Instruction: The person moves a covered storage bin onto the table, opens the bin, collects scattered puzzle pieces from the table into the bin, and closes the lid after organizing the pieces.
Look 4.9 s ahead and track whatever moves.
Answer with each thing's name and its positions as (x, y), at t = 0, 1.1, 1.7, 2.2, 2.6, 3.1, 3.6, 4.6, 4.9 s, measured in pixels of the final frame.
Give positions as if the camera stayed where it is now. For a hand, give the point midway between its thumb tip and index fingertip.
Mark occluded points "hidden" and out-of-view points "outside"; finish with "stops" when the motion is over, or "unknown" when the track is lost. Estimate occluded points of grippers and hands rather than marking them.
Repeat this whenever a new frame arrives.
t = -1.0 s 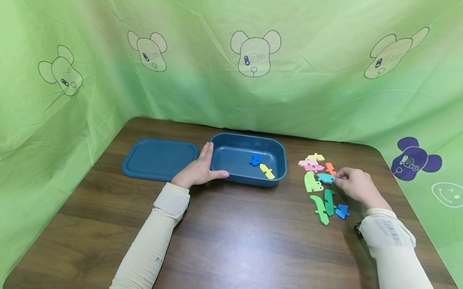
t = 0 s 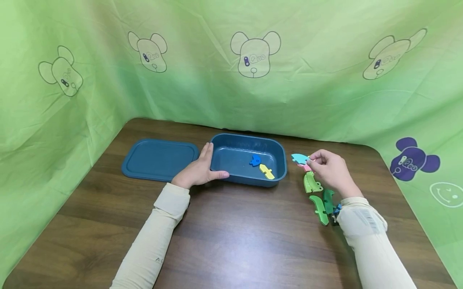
turquoise puzzle piece: (300, 159) (275, 147) (273, 146) (268, 165) stops
right hand: (321, 162) (295, 151) (294, 149) (294, 152) (300, 152) (323, 161) (351, 185) (358, 214) (358, 212)

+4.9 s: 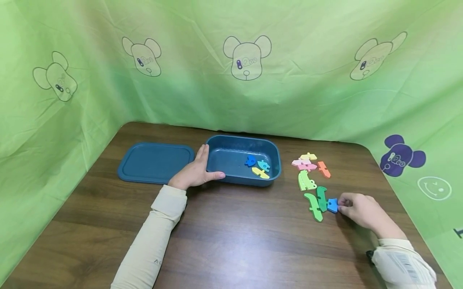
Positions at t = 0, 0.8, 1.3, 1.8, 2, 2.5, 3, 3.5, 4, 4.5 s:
blue angular puzzle piece: (333, 206) (314, 181) (293, 171) (279, 163) (274, 159) (265, 153) (263, 145) (260, 145) (262, 156) (265, 167)
right hand: (351, 208) (332, 184) (311, 174) (298, 167) (292, 163) (283, 157) (279, 149) (275, 150) (276, 149) (288, 145)

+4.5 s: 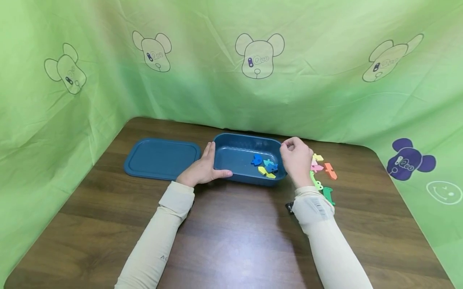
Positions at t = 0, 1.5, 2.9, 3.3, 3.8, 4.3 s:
dark green long puzzle piece: (328, 195) (330, 199) (319, 176) (308, 169) (293, 162) (271, 156)
right hand: (297, 145) (347, 205) (335, 182) (325, 175) (310, 168) (289, 162)

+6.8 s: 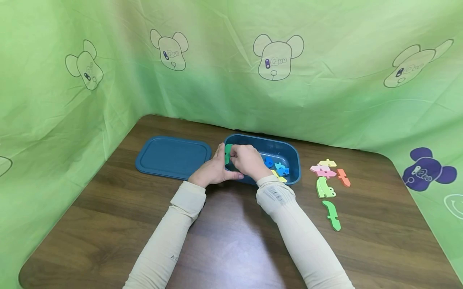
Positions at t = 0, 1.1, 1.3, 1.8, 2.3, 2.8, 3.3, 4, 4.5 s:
dark green long puzzle piece: (228, 153) (239, 164) stops
light green curved tail puzzle piece: (332, 215) (332, 215) (332, 215) (332, 215) (332, 213) (319, 226) (312, 224) (296, 216) (278, 197)
right hand: (243, 157) (297, 155) (320, 161) (343, 201) (346, 222) (343, 219) (332, 224) (314, 215) (296, 195)

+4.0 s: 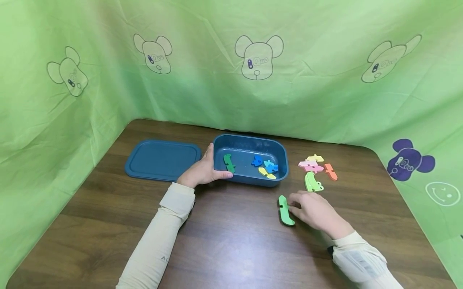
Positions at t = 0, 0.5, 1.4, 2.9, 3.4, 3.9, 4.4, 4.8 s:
light green curved tail puzzle piece: (284, 211) (266, 193) (237, 158) (221, 162) stops
right hand: (302, 209) (283, 191) (253, 156) (236, 159) (234, 160) (239, 155) (259, 153) (292, 154)

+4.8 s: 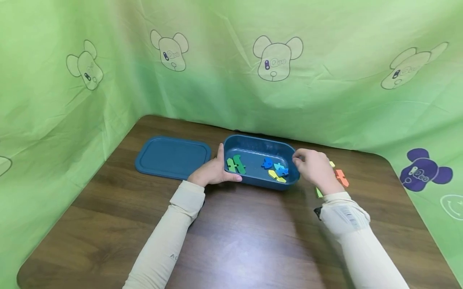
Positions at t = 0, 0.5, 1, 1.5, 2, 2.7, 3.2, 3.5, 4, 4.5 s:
bright pink puzzle piece: (324, 174) (324, 174) (324, 174) (326, 173) (331, 174) (319, 157) (295, 145) (282, 140) (259, 137) (246, 141)
right hand: (306, 158) (338, 172) (344, 180) (342, 179) (349, 180) (336, 163) (313, 151) (300, 146) (278, 143) (264, 145)

